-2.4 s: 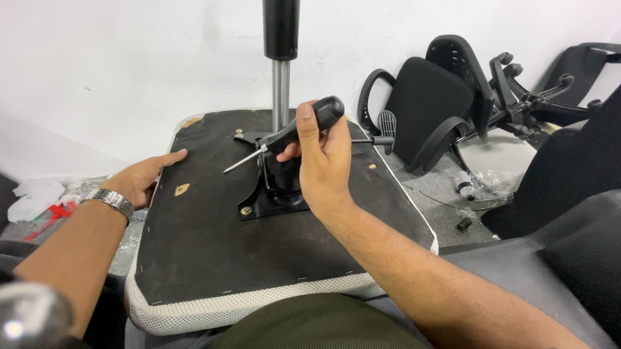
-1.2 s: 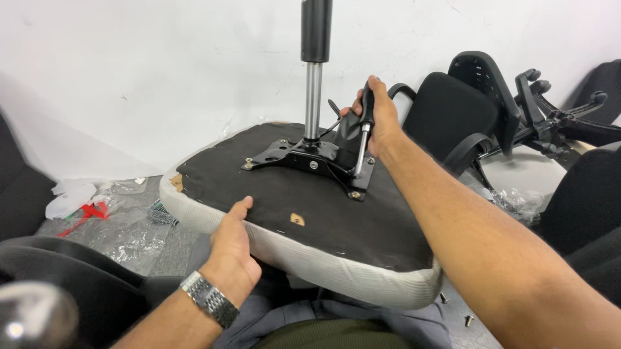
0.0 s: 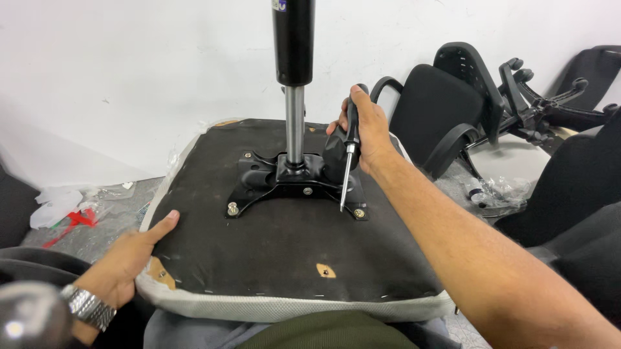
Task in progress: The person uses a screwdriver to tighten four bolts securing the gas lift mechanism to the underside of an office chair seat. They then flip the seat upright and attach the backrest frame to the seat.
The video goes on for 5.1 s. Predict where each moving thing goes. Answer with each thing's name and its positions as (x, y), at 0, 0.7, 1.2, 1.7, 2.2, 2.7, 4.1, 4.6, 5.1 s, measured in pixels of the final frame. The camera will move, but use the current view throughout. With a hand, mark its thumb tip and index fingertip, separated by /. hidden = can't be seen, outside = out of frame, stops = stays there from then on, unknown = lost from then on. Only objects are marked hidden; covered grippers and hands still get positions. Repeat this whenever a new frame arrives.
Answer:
black-handled screwdriver: (351, 143) (284, 146) (248, 146) (234, 151) (226, 150) (227, 146) (226, 150) (224, 151) (231, 150)
left hand: (175, 214)/(180, 235) (172, 102)/(155, 58) unknown
right hand: (357, 88)/(346, 109) (299, 90)/(297, 106) (240, 105)/(252, 112) (211, 115)/(228, 90) (194, 112)/(210, 84) (198, 103)/(208, 94) (200, 101)/(217, 101) (201, 103)/(211, 103) (208, 102)/(218, 101)

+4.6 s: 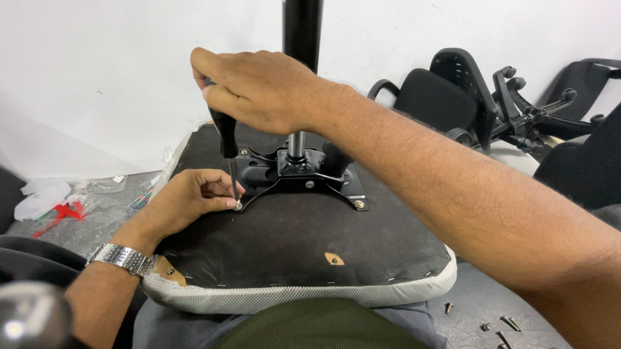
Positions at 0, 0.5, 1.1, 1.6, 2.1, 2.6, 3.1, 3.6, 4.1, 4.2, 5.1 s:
right hand: (208, 89)/(217, 90) (214, 88)/(225, 88) (213, 92)/(215, 90) (206, 88)/(220, 91) (216, 90)/(231, 90) (202, 90)/(216, 90) (213, 90)/(224, 87) (213, 86)/(226, 89) (199, 87)/(209, 90) (202, 94)/(214, 94) (219, 83)/(232, 86)

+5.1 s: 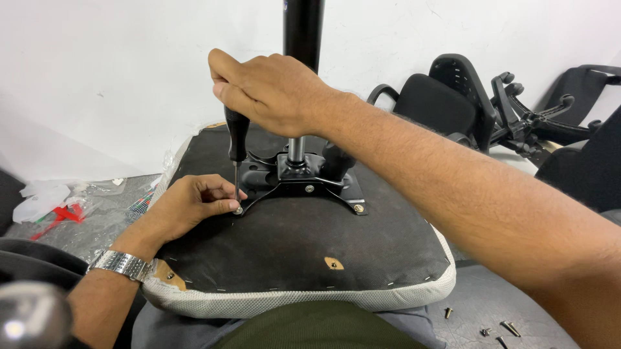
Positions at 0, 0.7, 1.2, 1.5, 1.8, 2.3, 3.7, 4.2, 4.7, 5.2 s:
right hand: (220, 89)/(232, 91) (207, 98)/(222, 97) (213, 90)/(219, 90) (213, 90)/(219, 92) (218, 93)/(224, 91) (214, 84)/(221, 89) (212, 100)/(220, 97) (208, 107)/(220, 98) (213, 102)/(224, 99) (208, 101)/(220, 98)

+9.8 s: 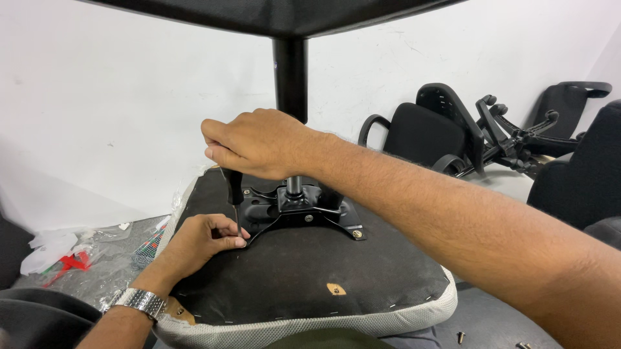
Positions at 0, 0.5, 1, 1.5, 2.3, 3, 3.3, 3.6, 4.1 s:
right hand: (218, 150)/(230, 153) (226, 150)/(229, 151) (221, 151)/(232, 149) (232, 153)/(233, 151) (226, 152)/(230, 151) (223, 155)/(228, 151) (224, 151)/(228, 149) (228, 150)/(233, 147) (221, 152)/(226, 148)

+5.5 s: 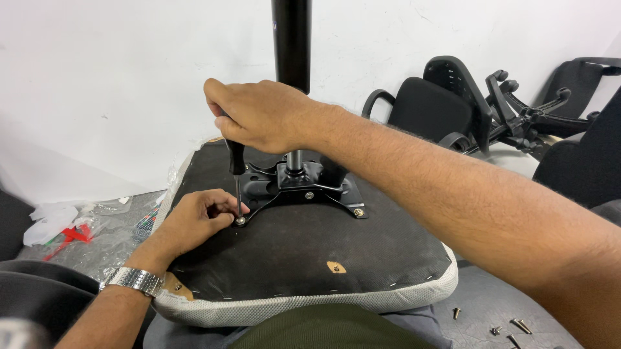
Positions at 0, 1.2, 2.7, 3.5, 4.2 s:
right hand: (222, 121)/(228, 115) (215, 124)/(223, 122) (214, 123)/(222, 121) (220, 124)/(220, 120) (213, 125)/(217, 128)

